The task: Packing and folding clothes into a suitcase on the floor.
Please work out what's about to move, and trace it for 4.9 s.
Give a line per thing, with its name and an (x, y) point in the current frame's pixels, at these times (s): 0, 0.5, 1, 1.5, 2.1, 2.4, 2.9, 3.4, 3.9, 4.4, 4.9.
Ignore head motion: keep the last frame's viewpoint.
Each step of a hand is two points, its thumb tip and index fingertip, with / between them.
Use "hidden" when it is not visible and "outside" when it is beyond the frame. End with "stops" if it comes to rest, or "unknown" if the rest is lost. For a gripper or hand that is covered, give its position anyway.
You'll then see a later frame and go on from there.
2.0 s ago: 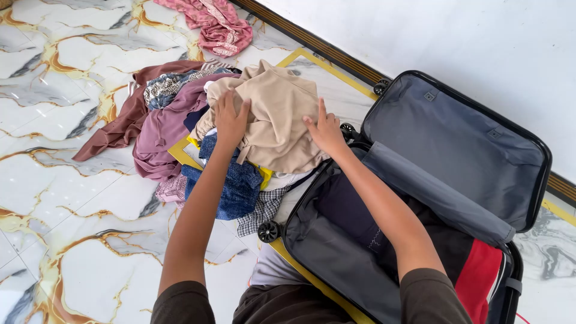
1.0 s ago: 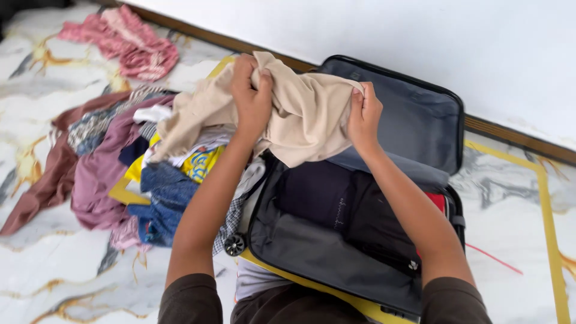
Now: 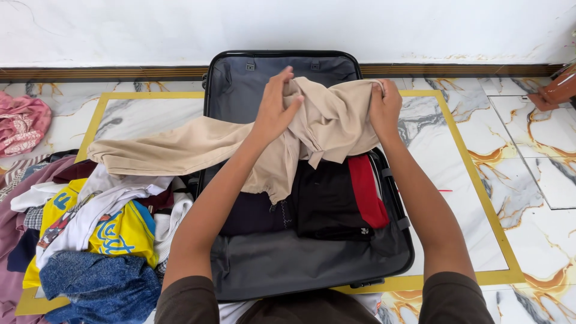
beige cargo pants: (301, 131) (281, 132) (289, 120) (291, 122) (294, 119) (289, 116) (280, 117) (279, 113) (279, 117) (275, 117) (275, 114)
left hand: (300, 98)/(290, 69) (281, 82)/(272, 65) (288, 105)/(291, 102) (285, 111)/(286, 104) (303, 126)/(294, 98) (290, 116)/(284, 103) (264, 97)/(260, 91) (254, 96)/(250, 77) (247, 104)/(257, 99) (243, 93)/(242, 87) (238, 86)/(233, 82)
right hand: (376, 83)/(374, 82) (321, 73)/(320, 75) (313, 106)/(319, 97) (307, 105)/(311, 104) (291, 101)/(290, 94) (291, 104)/(286, 96) (310, 116)/(309, 99) (327, 82)/(332, 68) (329, 79)/(329, 79) (313, 117)/(308, 91) (325, 91)/(325, 76)

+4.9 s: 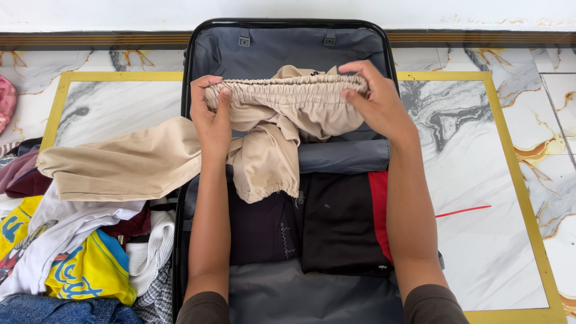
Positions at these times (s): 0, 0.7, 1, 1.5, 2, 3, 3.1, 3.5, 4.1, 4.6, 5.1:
left hand: (226, 88)/(218, 81) (226, 91)/(226, 89) (207, 87)/(199, 85) (226, 92)/(226, 90) (242, 95)/(231, 71) (292, 119)/(270, 101) (288, 119)/(267, 100) (275, 119)/(271, 99) (275, 119)/(270, 98) (253, 109)/(253, 97) (256, 116)/(266, 96)
right hand: (342, 93)/(342, 72) (377, 58)/(378, 53) (386, 57)/(391, 51) (363, 69)/(353, 67) (364, 65)/(362, 53) (321, 100)/(316, 90) (325, 97)/(319, 79) (328, 101)/(313, 81) (305, 119)/(314, 109) (310, 119)/(309, 95) (314, 117)/(320, 108)

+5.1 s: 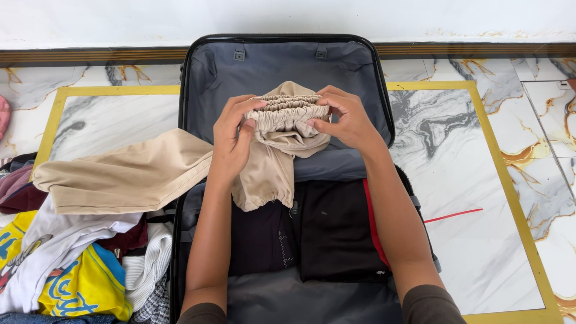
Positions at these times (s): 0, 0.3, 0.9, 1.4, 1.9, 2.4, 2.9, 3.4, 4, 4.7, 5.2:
beige cargo pants: (275, 140) (277, 142) (280, 139) (286, 132) (275, 133) (285, 137) (281, 142) (282, 139) (282, 139) (285, 134) (281, 131)
left hand: (251, 122)/(261, 103) (270, 122)/(261, 104) (276, 115)/(254, 93) (295, 138)/(296, 112) (259, 113)/(269, 103) (283, 124)/(287, 111) (279, 128)/(265, 90) (277, 124)/(260, 81) (277, 131)/(274, 87) (301, 146)/(289, 90) (295, 136)/(276, 94)
right hand: (308, 123)/(314, 114) (309, 116)/(319, 103) (296, 111)/(291, 113) (301, 107)/(306, 93) (322, 96)/(323, 82) (335, 90)/(326, 75) (313, 109)/(295, 89) (294, 117)/(292, 81) (307, 101)/(301, 80) (312, 97)/(311, 65) (313, 104)/(302, 74)

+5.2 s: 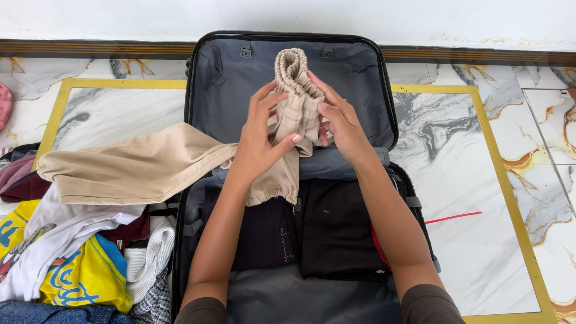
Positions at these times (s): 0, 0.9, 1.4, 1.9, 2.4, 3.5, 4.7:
beige cargo pants: (288, 131) (288, 129) (290, 131) (274, 120) (276, 121) (272, 122) (270, 123)
left hand: (302, 135)/(284, 93) (288, 129)/(272, 90) (309, 137)/(273, 79) (303, 151)/(307, 96) (305, 163)/(328, 116) (302, 165)/(329, 124) (304, 158)/(317, 105)
right hand: (321, 105)/(310, 75) (295, 126)/(302, 82) (299, 126)/(300, 81) (337, 85)/(341, 71) (329, 100)/(330, 94) (329, 111)/(322, 106) (308, 107)/(307, 84)

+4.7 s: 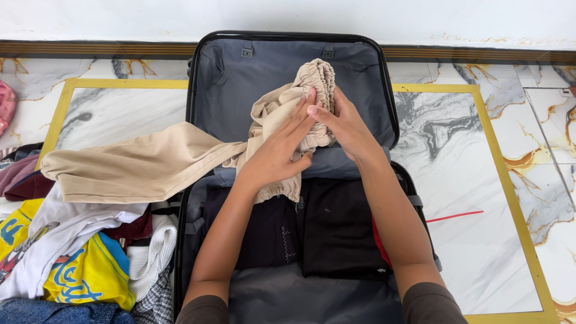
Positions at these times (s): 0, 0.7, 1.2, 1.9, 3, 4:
beige cargo pants: (273, 121) (284, 139) (282, 126) (276, 104) (271, 166) (294, 159)
left hand: (306, 157)/(319, 104) (271, 128)/(288, 120) (318, 157)/(324, 126) (295, 123)/(285, 102) (266, 225)/(301, 206) (263, 133)/(259, 130)
right hand: (311, 106)/(310, 84) (357, 83)/(354, 63) (342, 97)/(354, 58) (380, 87)/(395, 51) (456, 97)/(447, 54) (459, 142)/(453, 119)

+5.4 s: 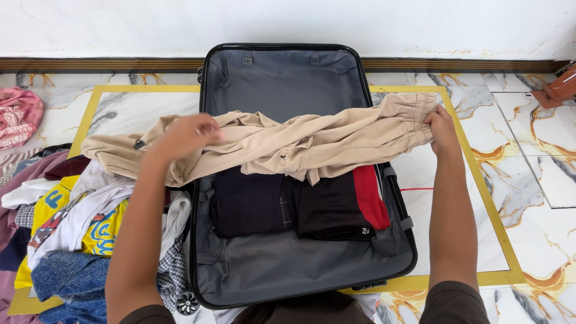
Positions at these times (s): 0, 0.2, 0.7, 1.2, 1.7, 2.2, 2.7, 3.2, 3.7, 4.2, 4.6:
beige cargo pants: (270, 144) (272, 145) (270, 131) (277, 135) (276, 137) (270, 134) (264, 136) (259, 133) (256, 131) stops
left hand: (221, 136)/(215, 129) (237, 155)/(232, 143) (178, 92)/(174, 95) (282, 153)/(273, 140) (260, 107)/(261, 103) (291, 163)/(289, 153) (302, 186)/(295, 164) (289, 163)/(285, 157) (294, 166)/(292, 155) (292, 160)/(299, 157) (295, 149)/(292, 144)
right hand: (426, 120)/(422, 104) (419, 116)/(416, 100) (419, 107)/(416, 93) (413, 110)/(412, 92) (421, 116)/(422, 101) (393, 132)/(396, 122) (329, 144)/(324, 138) (302, 176)/(299, 152) (314, 152)/(311, 140) (328, 141)/(326, 129) (302, 173)/(304, 147)

